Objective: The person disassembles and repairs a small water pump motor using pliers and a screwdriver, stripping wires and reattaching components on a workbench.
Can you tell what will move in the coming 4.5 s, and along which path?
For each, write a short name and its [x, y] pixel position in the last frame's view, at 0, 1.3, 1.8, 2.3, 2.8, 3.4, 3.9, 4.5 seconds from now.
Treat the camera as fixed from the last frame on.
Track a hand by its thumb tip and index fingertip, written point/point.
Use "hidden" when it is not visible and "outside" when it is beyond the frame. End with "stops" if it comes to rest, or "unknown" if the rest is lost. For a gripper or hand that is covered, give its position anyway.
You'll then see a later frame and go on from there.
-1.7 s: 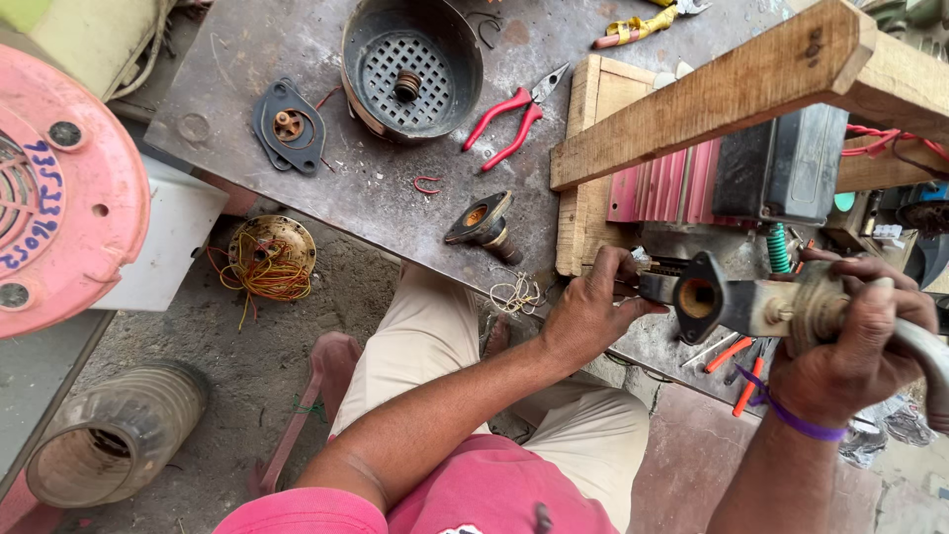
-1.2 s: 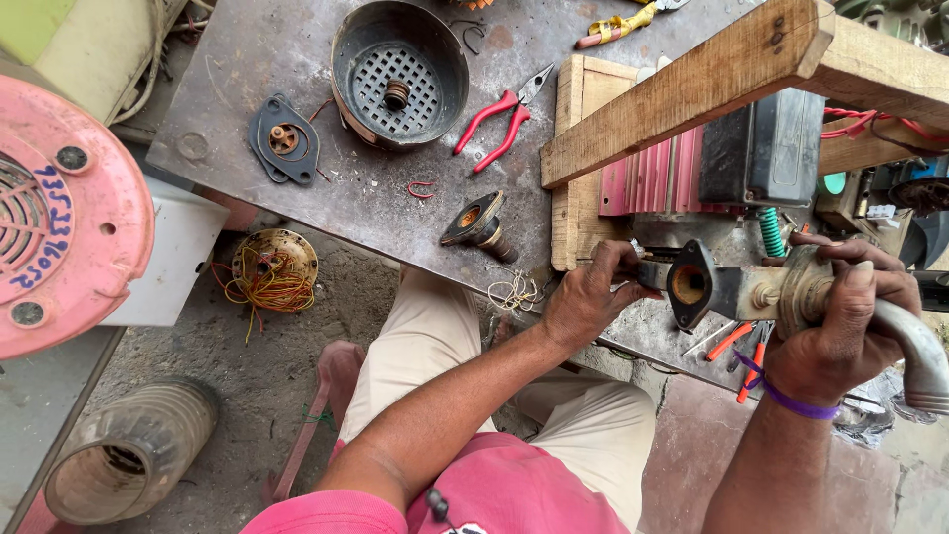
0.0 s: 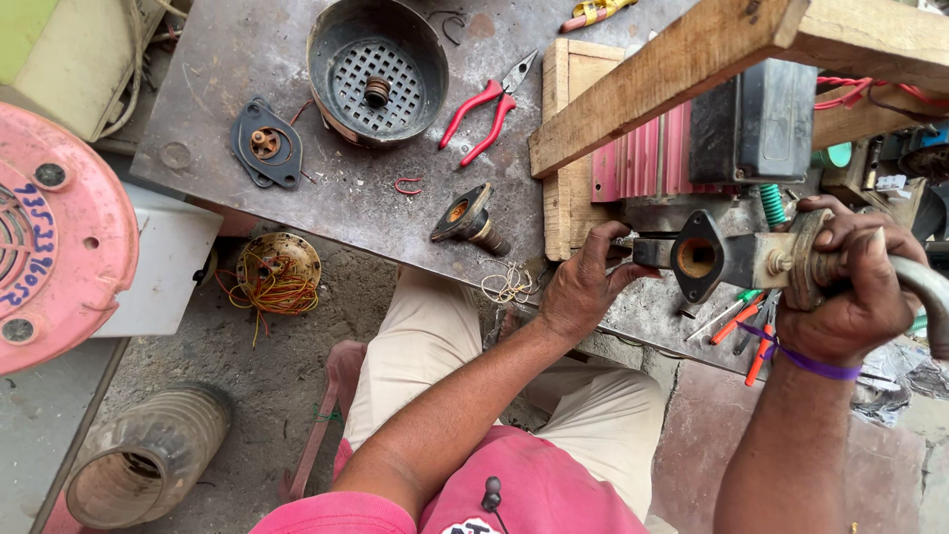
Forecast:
metal pump head with elbow pipe: [778, 261] [707, 194] [673, 209] [635, 210] [844, 287] [824, 291] [827, 288] [848, 313]
small metal bolt: hidden hidden hidden hidden [753, 310] [738, 310] [733, 301] [713, 280]
left hand: [644, 270]/[616, 227] [616, 232]/[608, 212] [641, 258]/[622, 224] [632, 261]/[599, 219] [777, 310]/[912, 277] [785, 318]/[889, 239] [782, 322]/[878, 247] [798, 333]/[897, 289]
right hand: [872, 238]/[846, 256] [801, 196]/[814, 154] [878, 248]/[892, 215] [836, 212]/[836, 224] [744, 328]/[751, 319] [719, 330]/[735, 319] [716, 321]/[727, 313] [720, 288]/[691, 286]

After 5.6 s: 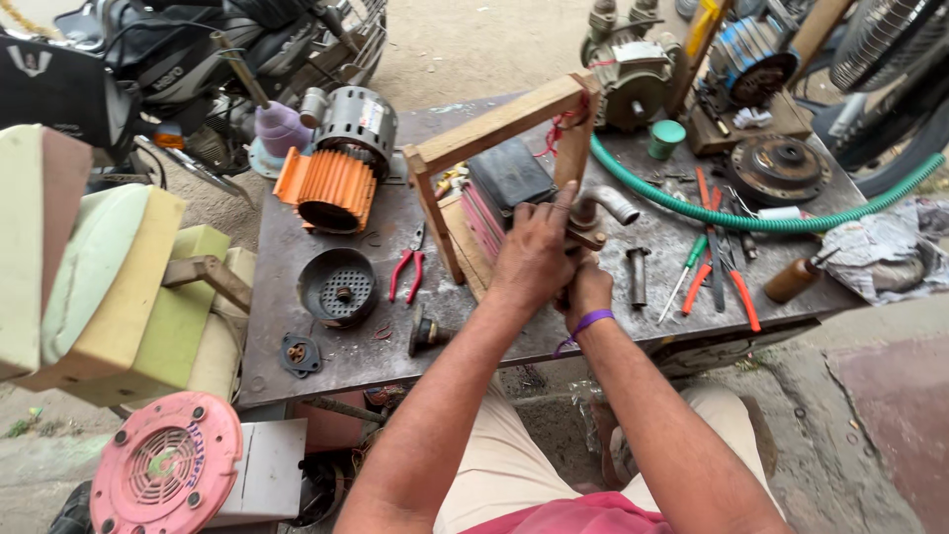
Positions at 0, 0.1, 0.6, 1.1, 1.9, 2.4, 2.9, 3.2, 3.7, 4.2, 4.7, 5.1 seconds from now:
metal pump head with elbow pipe: [584, 225] [584, 223] [553, 228] [553, 228] [553, 228] [553, 228] [555, 213] [560, 216] [561, 215] [561, 215] [565, 211] [569, 215]
green corrugated hose: [759, 224] [759, 224] [759, 224] [759, 224] [759, 224] [759, 224] [759, 224] [722, 215] [722, 229] stops
small metal bolt: hidden hidden hidden hidden hidden hidden hidden hidden hidden hidden [686, 151] [568, 285]
left hand: [579, 255]/[569, 180] [583, 256]/[570, 176] [522, 330]/[494, 275] [506, 391]/[496, 347] [521, 360]/[516, 331] [540, 254]/[510, 187] [564, 244]/[568, 190] [553, 239]/[573, 187] [560, 236]/[575, 189] [570, 226]/[569, 189] [575, 234]/[576, 187] [575, 241]/[575, 188]
right hand: [586, 245]/[568, 264] [590, 247]/[569, 262] [602, 250]/[587, 258] [582, 253]/[562, 271] [572, 253]/[553, 266] [569, 260]/[551, 267] [648, 185]/[644, 204] [647, 199]/[650, 202] [624, 186]/[628, 184] [662, 170]/[657, 163] [687, 163]/[683, 145] [552, 290]/[567, 282]

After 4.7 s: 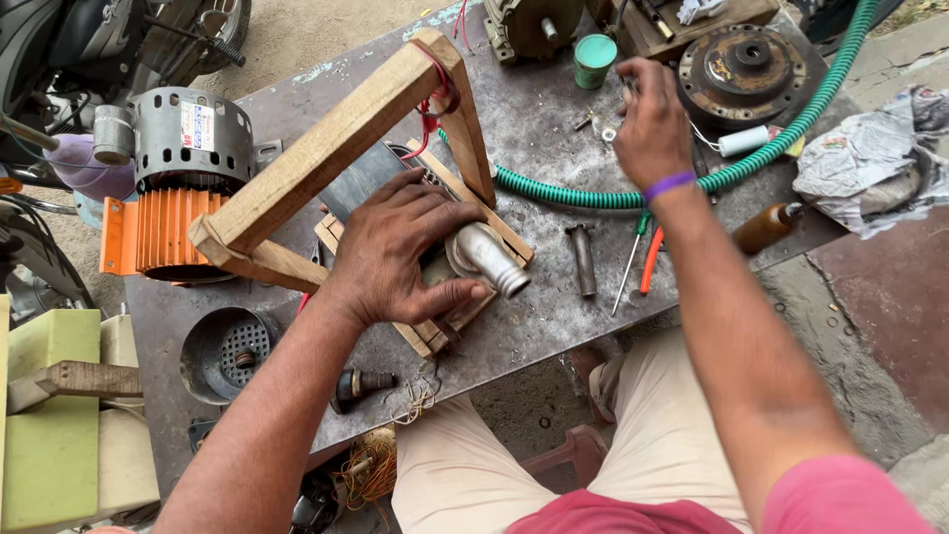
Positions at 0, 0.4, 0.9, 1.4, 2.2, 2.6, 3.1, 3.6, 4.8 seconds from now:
metal pump head with elbow pipe: [467, 257] [473, 262] [473, 269] [469, 264] [458, 270] [461, 275] [459, 282] [426, 322] [426, 322]
small metal bolt: [629, 85] [510, 302] [512, 301] hidden hidden hidden hidden hidden hidden
left hand: [486, 291]/[477, 212] [488, 299]/[477, 212] [493, 294]/[471, 216] [499, 283]/[484, 202] [499, 292]/[491, 195] [496, 286]/[491, 199] [496, 289]/[490, 188] [481, 279]/[456, 200] [431, 356]/[407, 301]
right hand: [633, 102]/[624, 77] [493, 315]/[509, 297] [493, 293]/[516, 294] [501, 295]/[491, 306] [507, 287]/[495, 305] [508, 284]/[494, 303] [507, 293]/[490, 297] [502, 296]/[496, 308] [485, 312]/[502, 307]

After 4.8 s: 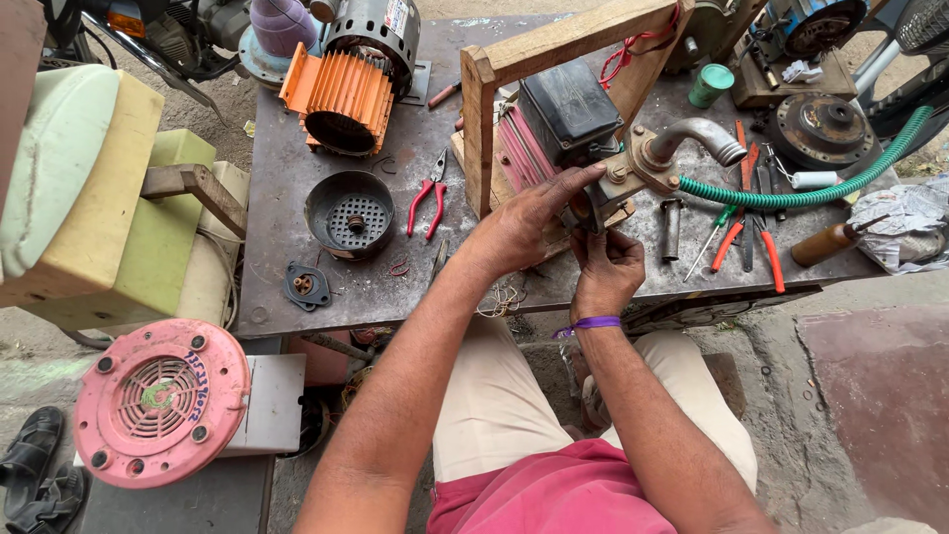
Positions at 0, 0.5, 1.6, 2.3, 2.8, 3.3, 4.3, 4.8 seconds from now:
yellow-handled pliers: [486, 95] [486, 95] [486, 95] [486, 95] [486, 95] [486, 95] [486, 95] [437, 42]
left hand: [571, 233]/[601, 162] [570, 190]/[587, 157] [527, 319]/[523, 293] [515, 334]/[512, 308] [515, 331]/[513, 306] [446, 255]/[443, 230] [466, 118]/[457, 112] [426, 119]/[438, 83]
right hand: [599, 230]/[608, 235] [585, 233]/[586, 234] [585, 222]/[565, 231] [580, 224]/[557, 235] [578, 230]/[561, 236] [588, 236]/[567, 239] [587, 245]/[565, 246] [578, 234]/[562, 238]

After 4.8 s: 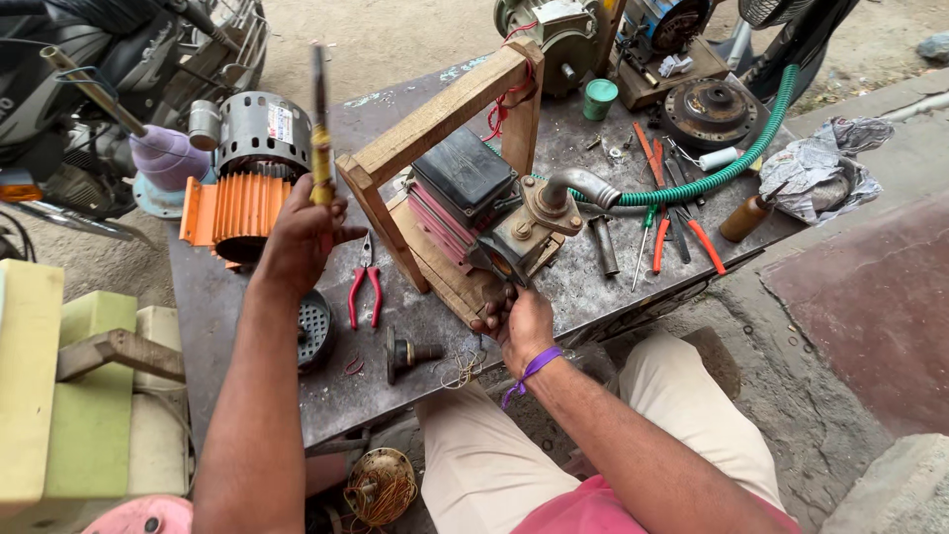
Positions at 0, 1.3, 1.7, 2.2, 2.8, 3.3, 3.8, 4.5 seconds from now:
yellow-handled pliers: [322, 148] [572, 320] [573, 320] [564, 323] [575, 322] [571, 326] [568, 327] [592, 284]
left hand: [334, 220]/[338, 181] [563, 300]/[564, 283] [561, 303]/[569, 292] [594, 317]/[607, 333] [588, 322]/[609, 330] [579, 316]/[599, 326] [588, 319]/[588, 326] [596, 282]/[589, 261]
right hand: [518, 281]/[503, 289] [600, 390]/[600, 340] [602, 368]/[601, 337] [606, 374]/[608, 369] [631, 340]/[605, 352] [616, 334]/[600, 344] [602, 356]/[582, 367] [626, 350]/[623, 299]

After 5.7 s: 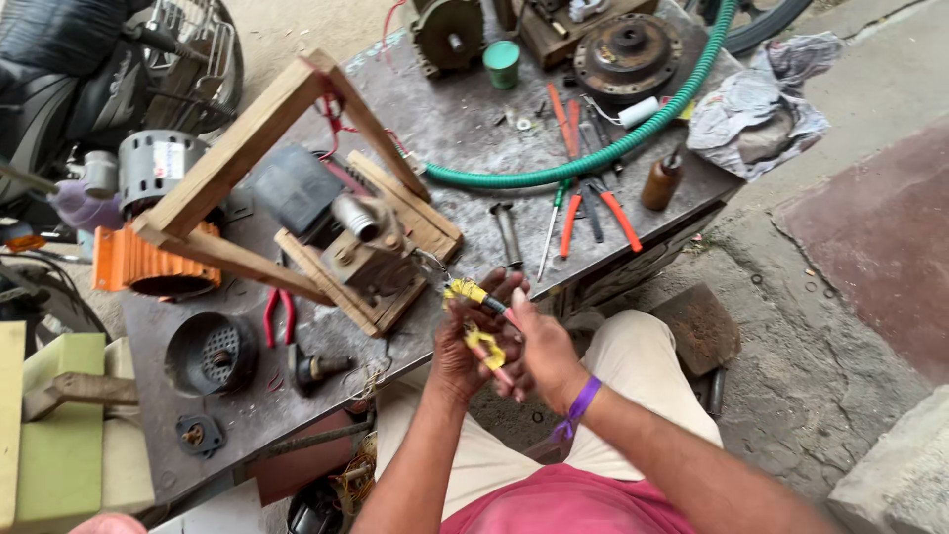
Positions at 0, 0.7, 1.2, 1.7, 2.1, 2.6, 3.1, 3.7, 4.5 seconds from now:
yellow-handled pliers: [472, 301] [475, 299] [471, 294] [486, 274] [486, 278] [510, 302] [489, 301] [493, 309] [493, 310]
left hand: [453, 292]/[496, 283] [473, 285]/[489, 295] [477, 283]/[498, 291] [470, 278]/[508, 267] [477, 262]/[511, 261] [483, 284]/[501, 274] [460, 285]/[478, 272] [477, 280]/[506, 288] [493, 292]/[510, 301]
right hand: [505, 306]/[506, 326] [528, 286]/[527, 295] [528, 289]/[531, 291] [525, 293]/[524, 290] [517, 331]/[528, 293] [542, 344]/[526, 326] [522, 354]/[510, 310] [509, 334]/[530, 319] [547, 307]/[543, 318]

